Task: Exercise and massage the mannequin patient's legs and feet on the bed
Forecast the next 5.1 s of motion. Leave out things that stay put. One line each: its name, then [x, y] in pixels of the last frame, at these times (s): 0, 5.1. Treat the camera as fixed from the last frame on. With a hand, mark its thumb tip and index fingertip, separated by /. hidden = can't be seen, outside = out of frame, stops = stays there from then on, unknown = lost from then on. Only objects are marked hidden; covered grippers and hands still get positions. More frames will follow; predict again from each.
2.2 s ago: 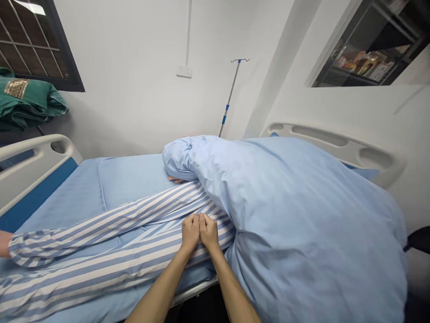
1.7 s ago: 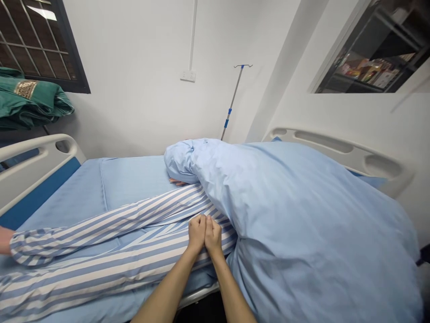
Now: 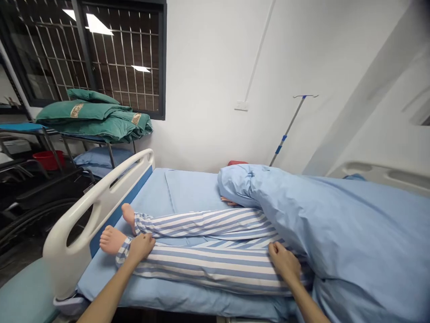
left hand: [152, 238]/[151, 239] [124, 218]/[131, 223]
right hand: [272, 244]/[273, 254] [140, 234]/[142, 221]

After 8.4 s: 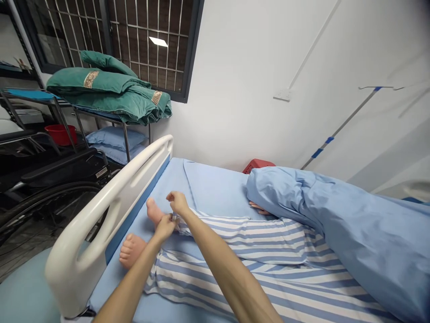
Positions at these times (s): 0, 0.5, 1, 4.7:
mannequin leg in striped pajamas: [239, 236] [237, 236] [237, 236] [232, 230]
left hand: [180, 221]/[177, 221] [177, 242]/[180, 234] [178, 241]/[181, 236] unknown
right hand: [174, 203]/[166, 199] [169, 214]/[165, 207] [174, 219]/[170, 212] [186, 229]/[186, 214]

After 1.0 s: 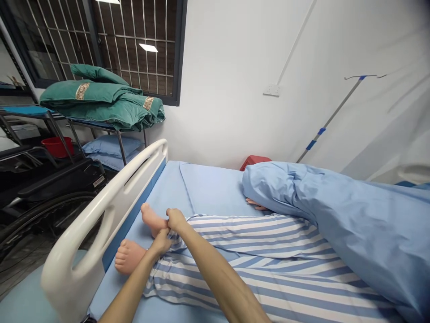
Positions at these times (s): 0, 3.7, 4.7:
right hand: [170, 221]/[166, 215] [183, 231]/[182, 216] [202, 241]/[200, 220]

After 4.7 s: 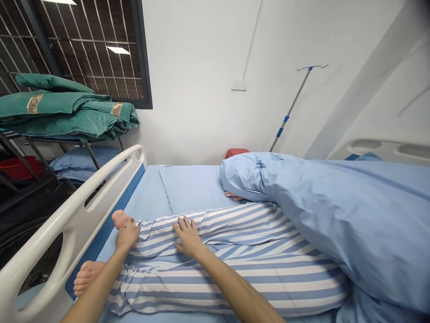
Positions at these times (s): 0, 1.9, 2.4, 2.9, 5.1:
mannequin leg in striped pajamas: [215, 287] [215, 287] [215, 287] [216, 291] [221, 296]
left hand: [137, 225]/[134, 220] [109, 313]/[110, 308] [104, 315]/[105, 316] [115, 289]/[121, 288] [120, 285]/[111, 277]
right hand: [177, 245]/[174, 223] [120, 322]/[122, 287] [119, 309]/[121, 277] [127, 302]/[130, 271] [122, 315]/[126, 280]

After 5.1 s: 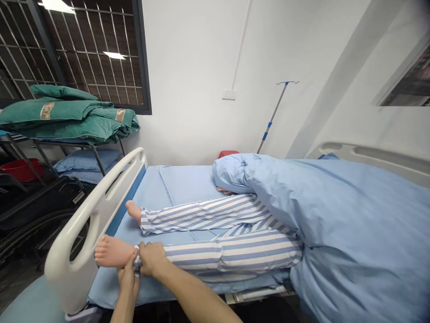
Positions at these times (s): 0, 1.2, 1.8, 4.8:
mannequin leg in striped pajamas: [212, 254] [241, 220] [214, 260] [212, 253]
left hand: [139, 248]/[131, 245] [172, 170]/[144, 165] [145, 252]/[139, 252] [130, 270]/[137, 256]
right hand: [141, 268]/[142, 247] [170, 190]/[169, 170] [149, 270]/[146, 250] [139, 236]/[137, 237]

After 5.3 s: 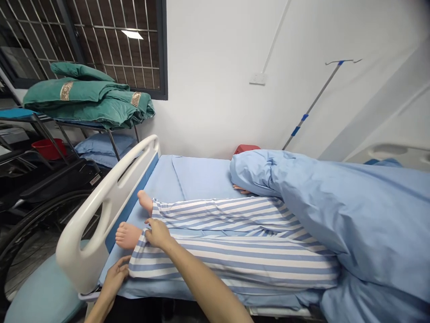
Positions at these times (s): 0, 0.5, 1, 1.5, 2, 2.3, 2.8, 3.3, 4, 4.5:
mannequin leg in striped pajamas: [212, 214] [212, 214] [212, 214] [215, 213] [216, 204] [218, 199] [224, 189] [240, 177] [224, 195] [228, 188]
left hand: [129, 271]/[135, 260] [141, 253]/[135, 264] [172, 226]/[173, 223] [172, 210]/[176, 202] [172, 197]/[173, 192] [174, 192]/[175, 188] [185, 207]/[185, 201] [207, 208]/[205, 201] [177, 187]/[178, 182] [180, 201]/[180, 193]
right hand: [148, 231]/[146, 223] [191, 247]/[187, 241] [226, 233]/[222, 232] [224, 227]/[221, 228] [222, 225]/[218, 225] [221, 215]/[217, 212] [228, 202]/[225, 204] [236, 200]/[237, 191] [224, 212]/[221, 208] [229, 202]/[228, 203]

